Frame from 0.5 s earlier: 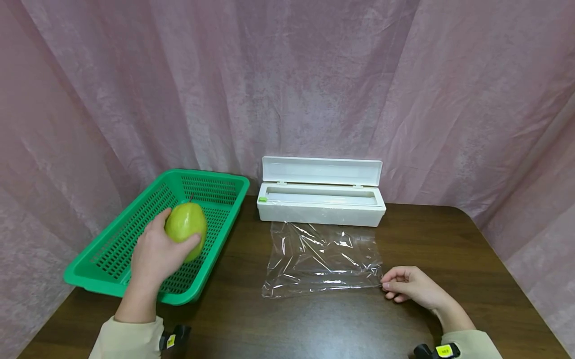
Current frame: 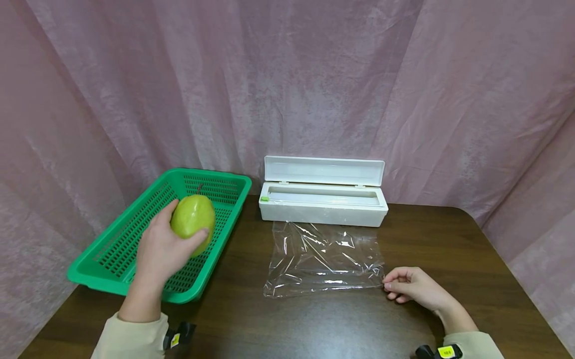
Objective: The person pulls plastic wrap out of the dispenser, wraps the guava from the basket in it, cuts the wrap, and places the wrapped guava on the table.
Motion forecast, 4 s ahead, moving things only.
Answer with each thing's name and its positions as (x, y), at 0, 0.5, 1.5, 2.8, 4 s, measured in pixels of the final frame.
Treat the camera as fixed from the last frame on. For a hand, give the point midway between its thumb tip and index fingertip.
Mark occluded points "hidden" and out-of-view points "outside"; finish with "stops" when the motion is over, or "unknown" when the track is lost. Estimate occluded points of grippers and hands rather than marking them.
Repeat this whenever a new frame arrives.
green guava: (192, 224) (204, 222) (227, 222) (258, 227) (287, 231)
left hand: (189, 213) (200, 212) (223, 212) (255, 219) (285, 226)

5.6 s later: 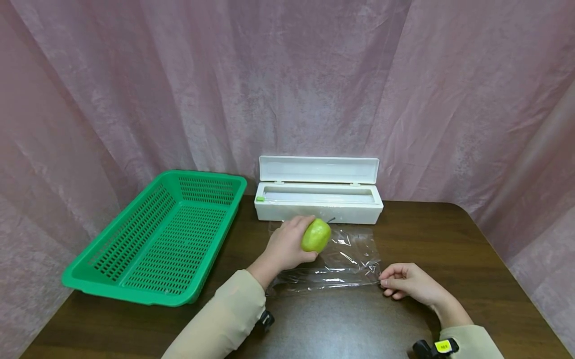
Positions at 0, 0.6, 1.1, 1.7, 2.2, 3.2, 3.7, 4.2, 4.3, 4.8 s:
green guava: (315, 237) (327, 242) (332, 245) (331, 239) (327, 234) stops
left hand: (313, 234) (326, 241) (331, 243) (328, 239) (323, 237) (309, 245) (302, 255) (291, 275) (289, 279) (271, 292)

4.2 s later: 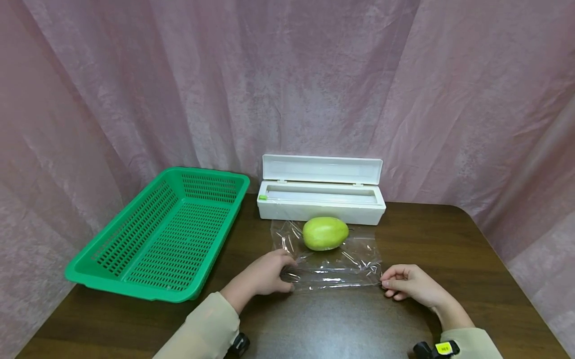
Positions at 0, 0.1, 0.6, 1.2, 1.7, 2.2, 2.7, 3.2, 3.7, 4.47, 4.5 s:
clear plastic wrap sheet: (324, 257) (325, 258) (325, 257) (325, 257) (325, 256) (324, 253) (324, 249) (324, 244) (324, 236) (312, 237) (312, 237)
left hand: (293, 274) (290, 278) (272, 291) (266, 290) (262, 287) (264, 270) (264, 260) (264, 250) (265, 234) stops
right hand: (379, 282) (379, 281) (379, 281) (379, 282) (379, 282) (380, 281) (383, 275) (384, 258) (381, 236) (336, 230) (334, 230)

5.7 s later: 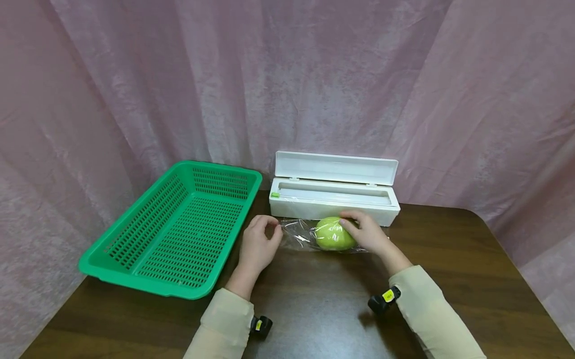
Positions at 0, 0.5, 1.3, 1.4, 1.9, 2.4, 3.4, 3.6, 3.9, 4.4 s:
clear plastic wrap sheet: (323, 235) (332, 236) (333, 234) (333, 235) (336, 232) (337, 229) (336, 223) stops
left hand: (277, 224) (319, 235) (334, 242) (334, 241) (334, 236) (334, 232) stops
right hand: (336, 218) (336, 223) (342, 220) (340, 225) (337, 237) (336, 232) stops

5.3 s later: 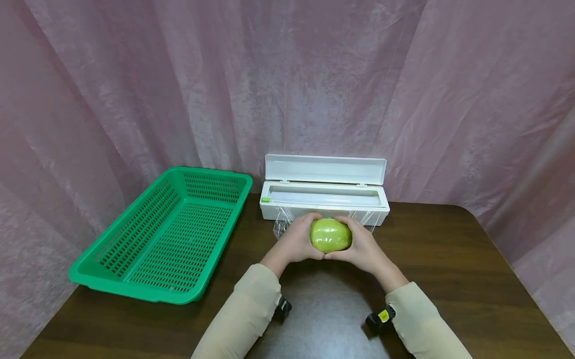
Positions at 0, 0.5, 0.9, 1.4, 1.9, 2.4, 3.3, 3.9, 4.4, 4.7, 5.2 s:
green guava: (331, 235) (332, 238) (332, 243) (331, 244) (330, 246) (329, 248) (326, 245) (326, 243) (328, 240) stops

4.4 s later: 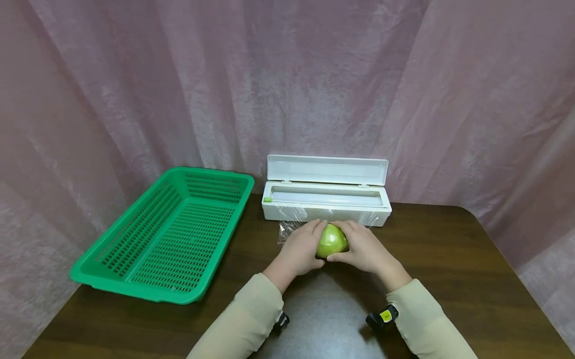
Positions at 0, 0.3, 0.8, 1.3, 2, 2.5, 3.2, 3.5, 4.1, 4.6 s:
green guava: (330, 240) (330, 238) (330, 238) (331, 235) (330, 237) (330, 239) (333, 247) (332, 249) (332, 254) (330, 249)
left hand: (323, 240) (322, 241) (324, 237) (323, 233) (325, 235) (325, 237) (326, 247) (325, 250) (325, 255) (323, 243)
right hand: (327, 240) (326, 237) (327, 237) (328, 235) (329, 236) (329, 239) (330, 247) (330, 250) (330, 255) (328, 250)

